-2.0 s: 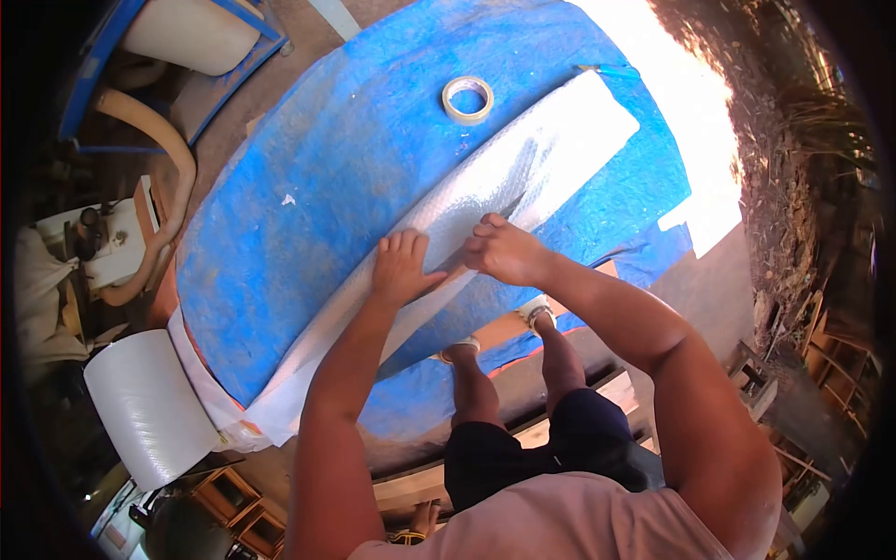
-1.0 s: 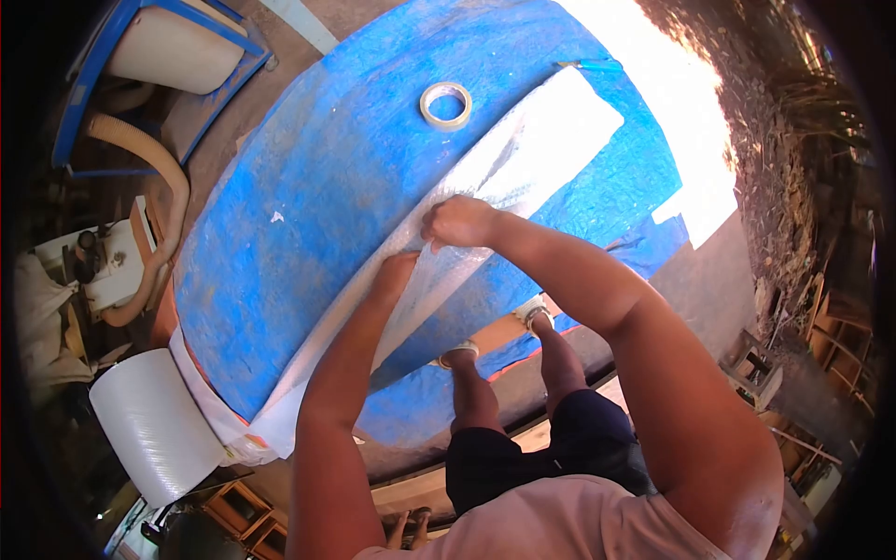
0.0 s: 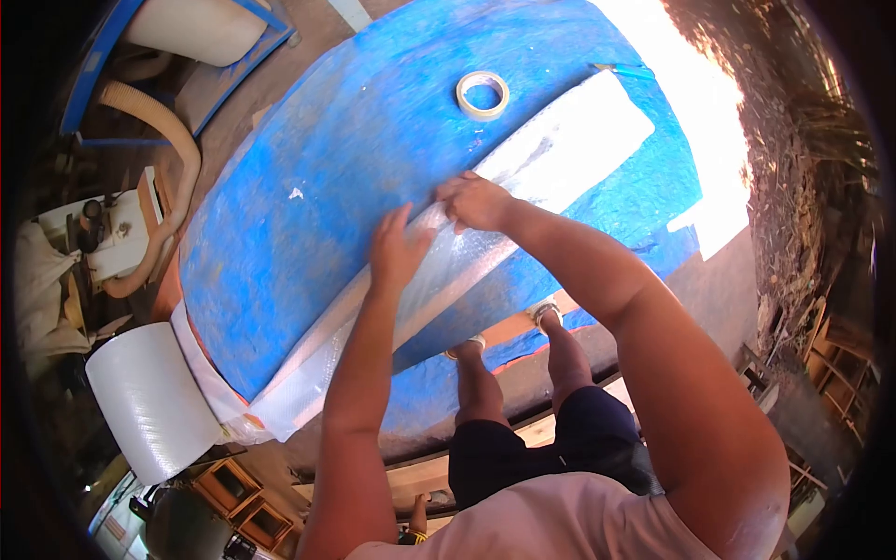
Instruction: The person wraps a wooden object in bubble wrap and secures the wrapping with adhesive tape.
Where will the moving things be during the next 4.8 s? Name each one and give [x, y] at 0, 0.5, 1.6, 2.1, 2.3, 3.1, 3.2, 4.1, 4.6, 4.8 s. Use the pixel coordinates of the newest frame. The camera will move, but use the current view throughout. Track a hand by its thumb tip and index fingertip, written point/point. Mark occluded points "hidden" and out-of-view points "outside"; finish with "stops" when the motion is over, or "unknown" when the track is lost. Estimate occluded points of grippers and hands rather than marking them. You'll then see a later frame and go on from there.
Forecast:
long wooden frame in bubble wrap: [448, 258] [450, 259] [481, 238] [478, 229] [472, 234] [488, 217] [493, 215] stops
left hand: [432, 236]/[418, 215] [448, 244]/[435, 237] [440, 242]/[430, 247] [436, 240]/[431, 240] [435, 240]/[430, 239] [545, 158]/[532, 139] [545, 162]/[534, 144] [543, 149]/[534, 151] [538, 148]/[528, 146] [539, 149]/[530, 143]
right hand: [461, 232]/[458, 222] [462, 235]/[458, 225] [569, 135]/[557, 132] [567, 136]/[560, 132] [552, 127]/[541, 114] [556, 133]/[552, 130] stops

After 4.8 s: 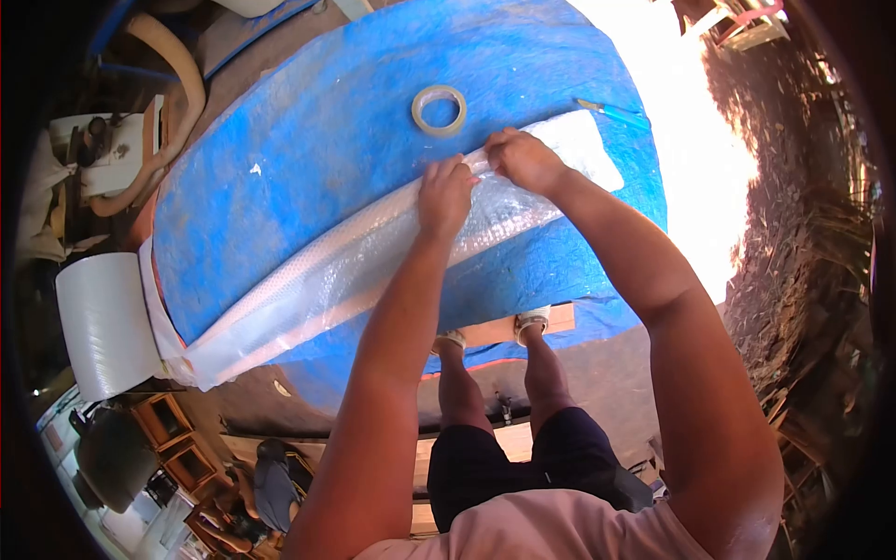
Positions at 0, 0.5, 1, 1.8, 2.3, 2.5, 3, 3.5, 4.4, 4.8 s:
roll of clear adhesive tape: [440, 111] [437, 109] [523, 213] [581, 321] [601, 340] [593, 363] [554, 366] [544, 354] [568, 337] [569, 347]
long wooden frame in bubble wrap: [405, 244] [391, 247] [399, 239] [425, 231] [404, 237] stops
left hand: [477, 180]/[468, 173] [475, 180]/[467, 174] [474, 180]/[466, 178] [479, 185]/[470, 183] [520, 224]/[503, 179] [577, 415]/[594, 313] [567, 410]/[564, 334] [555, 411]/[550, 312] [582, 386]/[567, 303] [592, 391]/[562, 316]
right hand: [498, 166]/[500, 165] [447, 132]/[442, 121] [535, 247]/[528, 228] [595, 347]/[588, 333] [616, 368]/[609, 353] [616, 382]/[610, 364] [578, 384]/[583, 353] [572, 375]/[578, 348] [586, 355]/[596, 323] [577, 348]/[590, 329]

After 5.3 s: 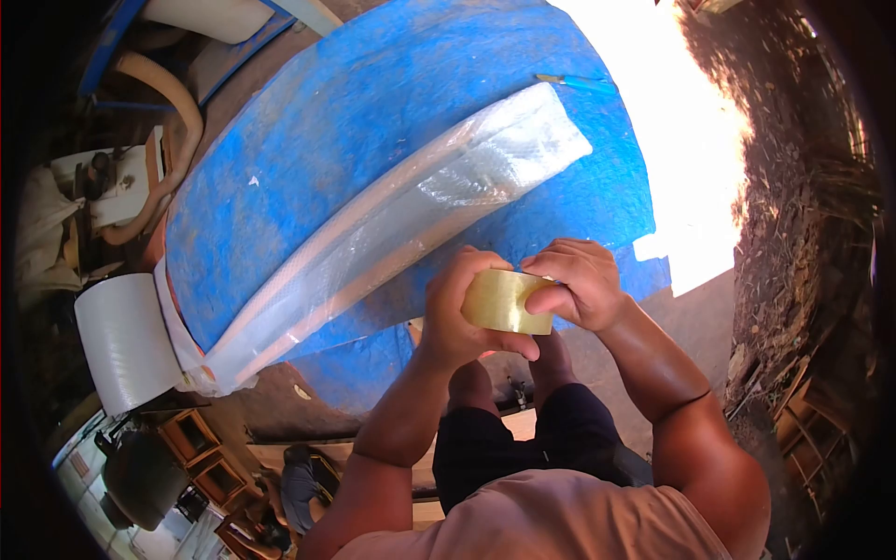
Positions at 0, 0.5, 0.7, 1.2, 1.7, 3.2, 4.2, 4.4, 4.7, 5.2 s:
roll of clear adhesive tape: [507, 301] [483, 311] [477, 316] [481, 313] [474, 283] [449, 146] [454, 154] [448, 155] [449, 158] [457, 169]
left hand: [542, 359]/[506, 268] [513, 359]/[484, 283] [494, 359]/[476, 288] [474, 321]/[473, 290] [445, 257]/[444, 257] [424, 175]/[406, 170] [432, 176]/[427, 167] [432, 172]/[429, 169] [425, 173]/[427, 169] [423, 175]/[424, 171]
right hand: [525, 310]/[531, 276] [524, 300]/[513, 290] [508, 303]/[504, 294] [499, 310]/[499, 295] [485, 309]/[485, 275] [443, 123]/[443, 136] [447, 133]/[448, 146] [444, 136]/[447, 147] [449, 144]/[454, 152] [458, 164]/[465, 163]

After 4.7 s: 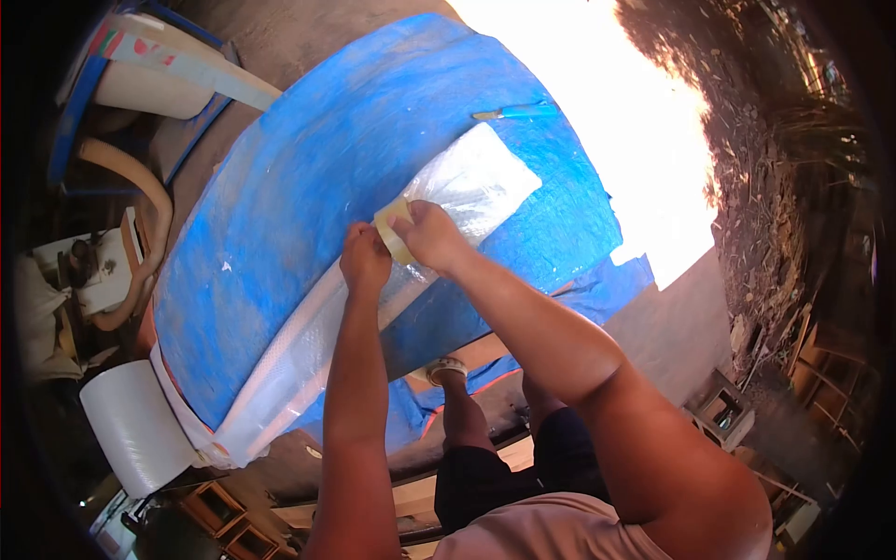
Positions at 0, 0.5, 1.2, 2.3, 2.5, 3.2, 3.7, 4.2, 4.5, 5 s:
roll of clear adhesive tape: [396, 231] [407, 240] [454, 279] [467, 296] [466, 294] [466, 306] [462, 428] [383, 503] outside [246, 551]
long wooden frame in bubble wrap: [349, 288] [348, 288] [348, 292] [353, 290] [356, 292] [386, 286] [339, 389] [318, 547] outside outside
left hand: [381, 243]/[382, 237] [379, 244]/[380, 241] [387, 237]/[379, 241] [392, 232]/[378, 224] [419, 217]/[388, 196] [424, 236]/[418, 209] [357, 388]/[366, 280] outside/[350, 537] outside outside
right hand: [393, 218]/[401, 222] [406, 236]/[414, 230] [448, 262]/[459, 270] [453, 267]/[471, 273] [454, 269]/[470, 275] [459, 293]/[472, 270] [479, 446]/[468, 394] [408, 513]/[378, 438] outside/[282, 539] outside/[231, 525]

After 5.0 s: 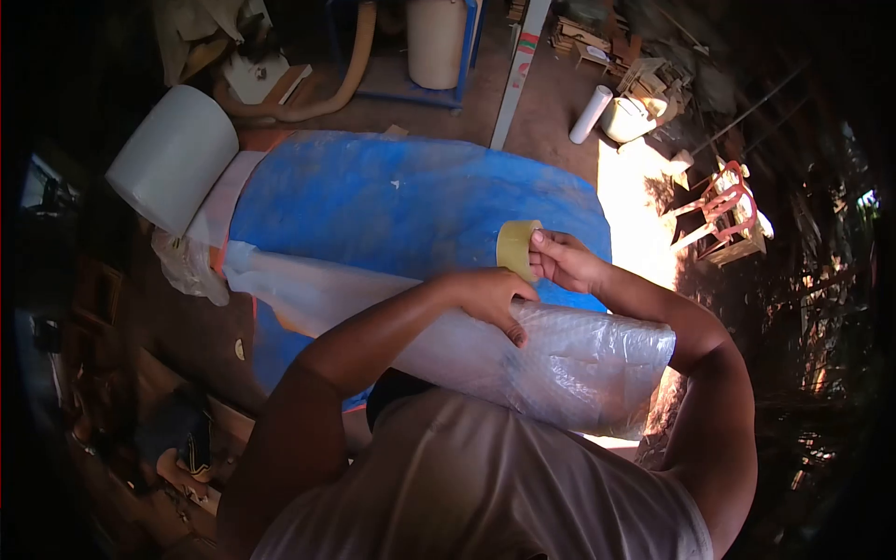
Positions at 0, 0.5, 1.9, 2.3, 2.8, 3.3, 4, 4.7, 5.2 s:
roll of clear adhesive tape: [518, 249] [493, 248] [394, 251] [485, 267] [539, 269] [530, 264] [514, 247] [527, 242] [517, 262]
long wooden frame in bubble wrap: [441, 340] [389, 326] [355, 342] [343, 341] [387, 269] [397, 277] [415, 288] [411, 283] [421, 278]
left hand: [516, 353]/[531, 318] [499, 361]/[490, 361] [387, 338]/[383, 316] [407, 350]/[413, 327] [455, 296]/[471, 282] [456, 291]/[472, 282] [456, 291]/[470, 280] [461, 286]/[473, 274] [475, 295]/[495, 259]
right hand: [535, 235]/[518, 241] [502, 249]/[496, 234] [406, 270]/[391, 236] [493, 284]/[484, 253] [541, 280]/[539, 258] [532, 271]/[527, 257] [516, 246]/[513, 241] [539, 231]/[533, 233] [526, 256]/[520, 254]

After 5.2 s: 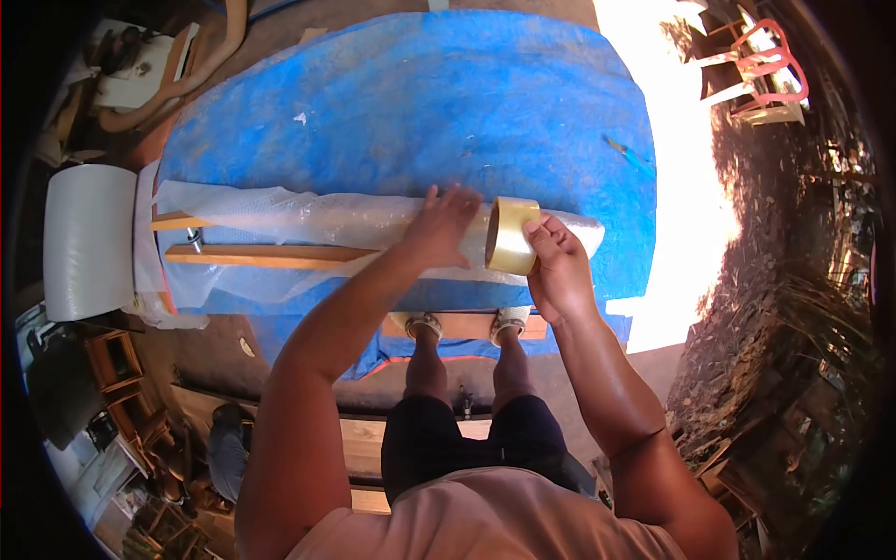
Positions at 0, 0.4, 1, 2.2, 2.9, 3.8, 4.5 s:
roll of clear adhesive tape: [512, 235] [484, 293] [482, 313] [475, 308] [476, 311] [476, 318] [434, 384]
left hand: [458, 264]/[476, 196] [462, 247]/[478, 185] [463, 258]/[480, 186] [468, 282]/[455, 263] [482, 290]/[480, 292] [479, 292]/[480, 294] [443, 363]/[446, 364]
right hand: [529, 221]/[516, 213] [488, 275]/[481, 278] [484, 293]/[485, 304] [476, 283]/[478, 296] [627, 165]/[630, 141] [497, 297]/[503, 291] [533, 226]/[541, 221]

